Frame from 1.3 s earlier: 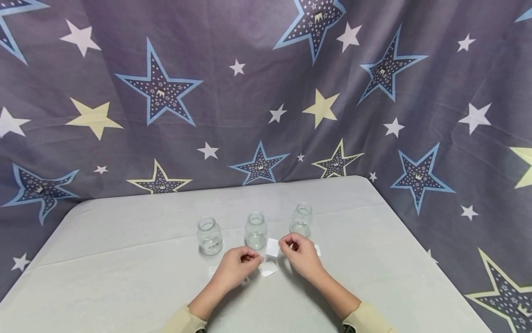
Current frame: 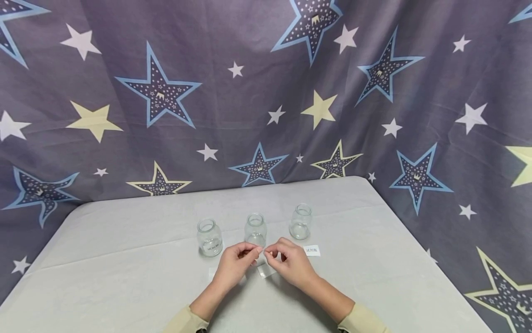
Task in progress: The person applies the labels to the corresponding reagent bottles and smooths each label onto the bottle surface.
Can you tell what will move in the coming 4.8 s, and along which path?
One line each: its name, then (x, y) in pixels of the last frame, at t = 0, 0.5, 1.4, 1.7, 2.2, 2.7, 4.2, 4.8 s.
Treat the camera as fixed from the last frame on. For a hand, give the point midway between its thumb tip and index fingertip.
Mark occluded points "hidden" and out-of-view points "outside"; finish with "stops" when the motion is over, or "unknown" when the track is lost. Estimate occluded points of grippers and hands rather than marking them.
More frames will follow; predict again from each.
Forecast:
white printed adhesive label: (263, 253) (264, 247) (262, 245) (261, 245) (259, 244) stops
left hand: (255, 249) (254, 249) (250, 248) (250, 249) (247, 248) (246, 245) (244, 235) (243, 236)
right hand: (260, 254) (259, 255) (265, 245) (264, 245) (262, 244) (260, 242) (256, 230) (260, 229)

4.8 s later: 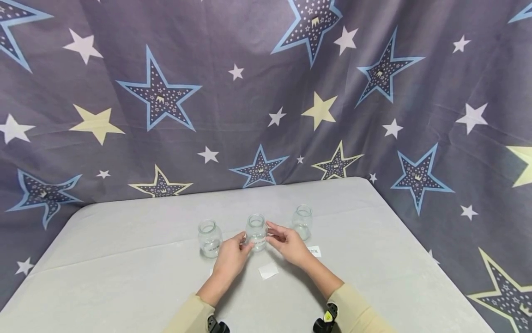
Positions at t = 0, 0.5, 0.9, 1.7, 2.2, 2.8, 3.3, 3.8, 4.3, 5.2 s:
white printed adhesive label: (314, 251) (314, 251) (314, 251) (313, 252) (312, 252) (312, 251) (308, 249) (305, 247) stops
left hand: (244, 237) (245, 239) (244, 239) (268, 257) (291, 255) stops
right hand: (261, 230) (258, 233) (260, 231) (290, 249) (309, 249) (307, 251) (304, 250) (302, 247) (298, 253) (301, 249)

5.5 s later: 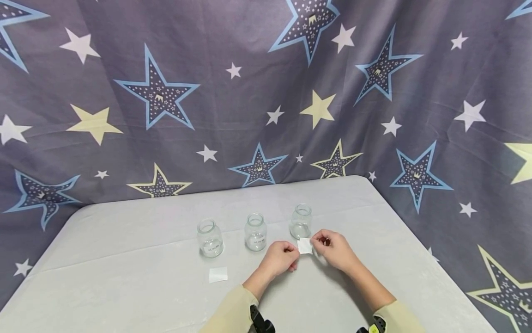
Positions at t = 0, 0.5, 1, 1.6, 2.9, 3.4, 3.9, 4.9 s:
white printed adhesive label: (305, 245) (316, 237) (310, 242) (305, 245) (303, 238) (305, 236) (305, 230) (304, 230)
white label backing paper: (303, 251) (306, 255) (304, 261) stops
left hand: (292, 255) (292, 261) (291, 269) (297, 246) (293, 244) (295, 242) (294, 236) (294, 235)
right hand: (307, 241) (317, 234) (310, 238) (300, 243) (303, 237) (306, 234) (307, 230) (307, 229)

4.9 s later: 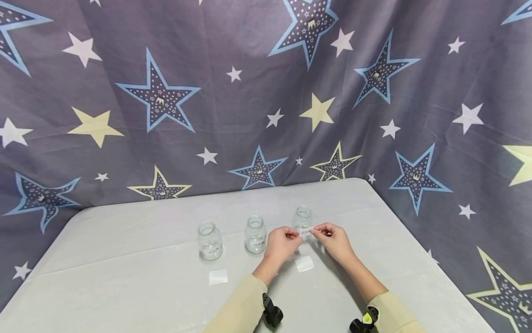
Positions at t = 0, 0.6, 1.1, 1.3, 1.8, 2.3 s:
left hand: (294, 237) (294, 233) (291, 224) stops

